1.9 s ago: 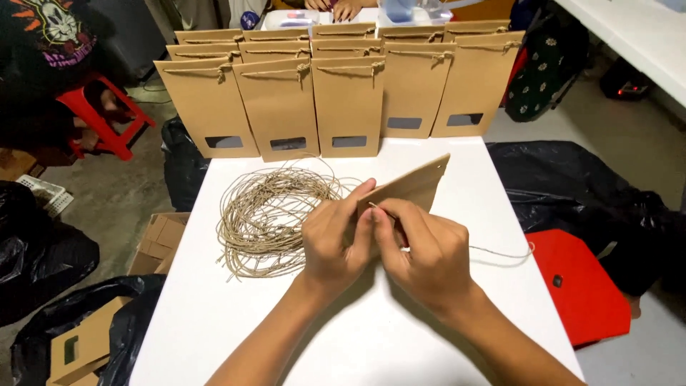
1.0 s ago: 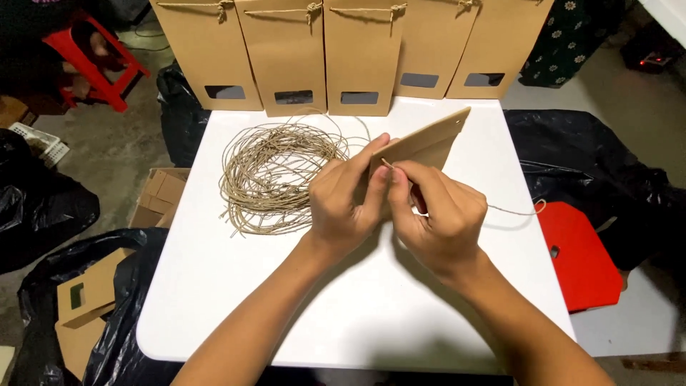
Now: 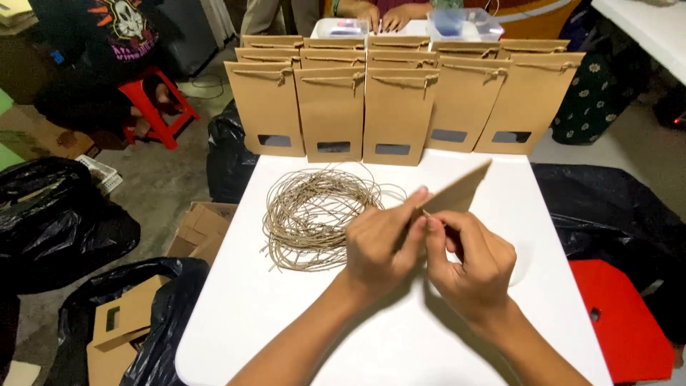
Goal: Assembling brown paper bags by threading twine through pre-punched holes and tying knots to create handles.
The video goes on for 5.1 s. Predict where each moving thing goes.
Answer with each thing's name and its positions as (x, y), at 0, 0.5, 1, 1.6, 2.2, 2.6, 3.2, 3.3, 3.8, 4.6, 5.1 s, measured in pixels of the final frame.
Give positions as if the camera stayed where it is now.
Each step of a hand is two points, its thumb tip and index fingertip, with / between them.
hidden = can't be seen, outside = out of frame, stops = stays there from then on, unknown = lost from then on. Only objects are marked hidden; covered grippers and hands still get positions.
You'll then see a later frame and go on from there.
brown paper bag: (445, 204) (437, 205) (410, 208) (409, 207) (413, 205) (415, 207) (413, 204) (415, 204) (425, 210) (433, 213) (440, 213)
piece of twine: (429, 216) (517, 260) (407, 227) (481, 173) (496, 195) (430, 191) (435, 195) (437, 195) (443, 196) (448, 206) (450, 211)
left hand: (423, 218)/(422, 190) (412, 212)/(409, 185) (377, 189)/(374, 174) (377, 186)/(376, 175) (376, 187)/(375, 180) (382, 191)/(382, 179) (383, 192)/(381, 177) (384, 193)/(381, 177) (399, 201)/(396, 181) (413, 211)/(412, 194) (419, 216)/(421, 199)
right hand: (433, 220)/(433, 223) (436, 219)/(430, 222) (430, 251)/(412, 257) (573, 159)/(542, 166) (613, 158)/(586, 155) (462, 191)/(462, 167) (465, 198)/(456, 182) (467, 196)/(456, 181) (466, 196)/(459, 182) (475, 191)/(465, 171) (476, 184)/(474, 176)

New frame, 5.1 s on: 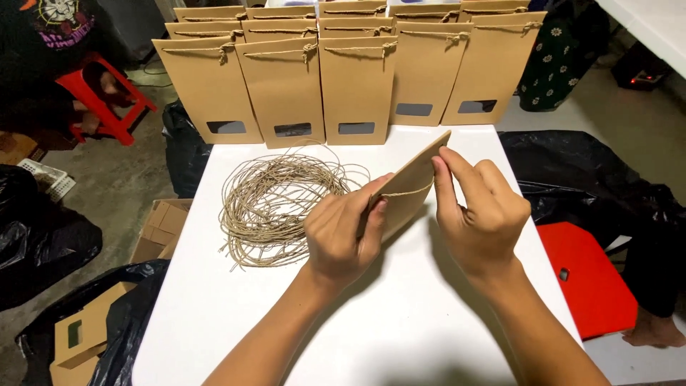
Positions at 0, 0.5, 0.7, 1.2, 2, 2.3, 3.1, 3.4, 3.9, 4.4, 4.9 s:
brown paper bag: (405, 195) (392, 196) (396, 212) (365, 196) (357, 277) (344, 258) (331, 238) (339, 240) (361, 257) (348, 275) (350, 272)
piece of twine: (418, 191) (422, 183) (424, 200) (434, 137) (399, 252) (386, 168) (424, 144) (416, 157) (390, 206) (384, 189) (385, 192)
left hand: (383, 200)/(384, 182) (354, 187)/(358, 164) (349, 186)/(358, 166) (315, 170)/(322, 155) (356, 181)/(373, 177) (330, 171)/(344, 158) (314, 165)/(322, 150) (329, 170)/(337, 159) (357, 187)/(370, 180) (372, 196)/(389, 193) (380, 202)/(394, 204)
right hand: (443, 160)/(440, 152) (516, 159)/(478, 131) (465, 149)/(447, 137) (522, 136)/(508, 147) (377, 195)/(368, 183) (415, 173)/(399, 180) (499, 127)/(483, 116) (528, 130)/(511, 128) (442, 157)/(429, 161) (383, 194)/(373, 202) (395, 190)/(388, 200)

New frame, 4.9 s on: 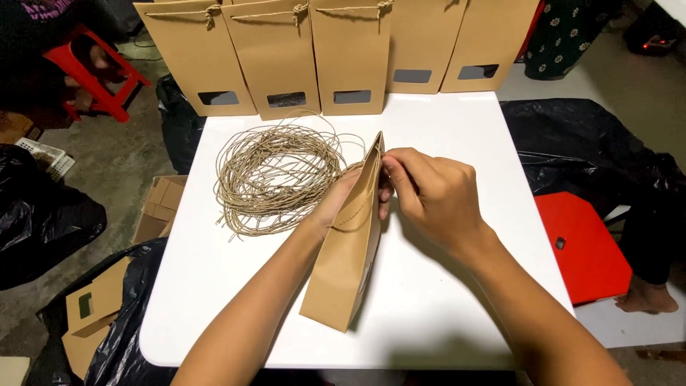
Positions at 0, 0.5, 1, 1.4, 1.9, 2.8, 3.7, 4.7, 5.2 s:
brown paper bag: (347, 242) (359, 247) (373, 242) (376, 246) (371, 237) (374, 244) (413, 238) (416, 243) (415, 244)
piece of twine: (381, 161) (381, 157) (391, 152) (389, 155) (415, 139) (388, 153) (399, 163) (381, 169) (380, 170)
left hand: (377, 172)/(391, 175) (384, 178)/(397, 181) (384, 179)/(392, 182) (389, 179)/(399, 179) (387, 182)/(398, 184) (383, 177)/(383, 194) (389, 188)/(395, 185) (370, 161)/(375, 172) (367, 160)/(374, 174)
right hand: (390, 158)/(384, 169) (396, 158)/(394, 172) (415, 162)/(407, 155) (410, 153)/(400, 146) (477, 98)/(458, 110) (399, 187)/(388, 192) (421, 154)/(419, 162) (400, 168)/(381, 152) (395, 181)/(390, 166)

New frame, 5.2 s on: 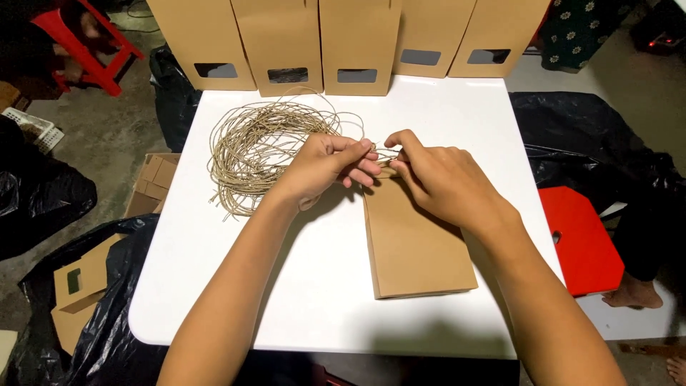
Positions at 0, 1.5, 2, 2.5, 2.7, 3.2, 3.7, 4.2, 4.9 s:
brown paper bag: (416, 231) (419, 234) (417, 234) (405, 238) (405, 239) (406, 244) (401, 245) (393, 253) (396, 254)
left hand: (370, 142)/(377, 157) (378, 170)/(376, 183) (377, 167)/(382, 177) (381, 135)/(390, 145) (384, 143)/(394, 148) (385, 149)/(378, 153) (383, 146)/(380, 162) (388, 168)/(387, 163) (378, 146)/(385, 159)
right hand: (399, 165)/(395, 149) (396, 171)/(402, 174) (394, 168)/(396, 165) (388, 159)/(382, 175) (395, 163)/(390, 180) (395, 157)/(393, 156) (399, 158)/(386, 151) (394, 154)/(389, 152) (387, 159)/(379, 158)

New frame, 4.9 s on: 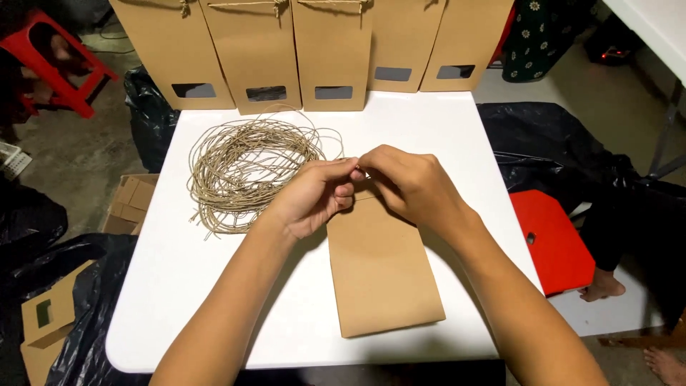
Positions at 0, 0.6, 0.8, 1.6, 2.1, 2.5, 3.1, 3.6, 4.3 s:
brown paper bag: (381, 262) (384, 259) (382, 257) (384, 256) (389, 244) (385, 252) (385, 255) (386, 257) (386, 261)
piece of twine: (361, 169) (369, 166) (365, 167) (375, 163) (390, 156) (381, 161) (370, 172) (364, 171) (356, 171)
left hand: (358, 158)/(366, 170) (364, 165)/(365, 159) (363, 166)/(364, 162) (364, 170)/(375, 161) (369, 155)/(369, 150) (373, 166)/(378, 159) (362, 172)/(366, 170) (360, 170)/(367, 169) (352, 171)/(348, 175)
right hand: (367, 170)/(359, 169) (372, 165)/(372, 166) (372, 165)/(368, 165) (381, 165)/(383, 163) (392, 149)/(393, 145) (381, 164)/(381, 159) (371, 176)/(368, 169) (366, 173)/(364, 167) (361, 172)/(358, 173)

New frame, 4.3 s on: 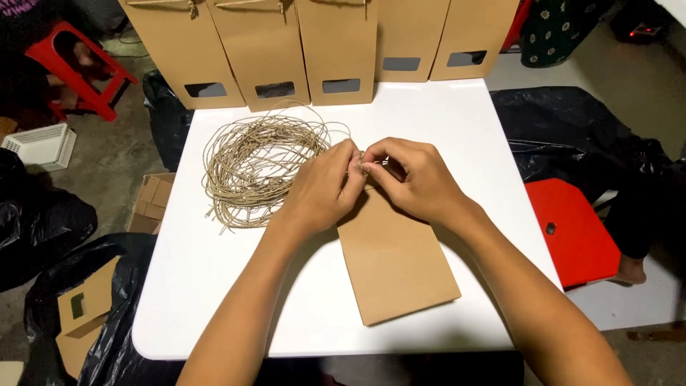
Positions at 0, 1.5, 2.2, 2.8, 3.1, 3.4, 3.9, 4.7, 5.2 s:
brown paper bag: (393, 253) (393, 245) (388, 246) (356, 269) (371, 291) (404, 290) (454, 283) (444, 282) (356, 254)
piece of twine: (362, 164) (375, 160) (372, 159) (405, 153) (438, 140) (431, 139) (426, 146) (412, 150) (406, 134)
left hand: (358, 164)/(354, 168) (369, 158)/(372, 157) (369, 155)/(368, 156) (393, 179)/(396, 174) (411, 190)/(411, 206) (394, 187)/(391, 203) (402, 178)/(421, 197) (384, 183)/(407, 198) (366, 150)/(368, 184)
right hand: (366, 165)/(364, 166) (376, 157)/(375, 158) (379, 158)/(380, 155) (420, 133)/(413, 133) (480, 83)/(472, 92) (473, 83)/(466, 96) (445, 93)/(442, 94) (435, 97)/(431, 106) (446, 90)/(445, 103)

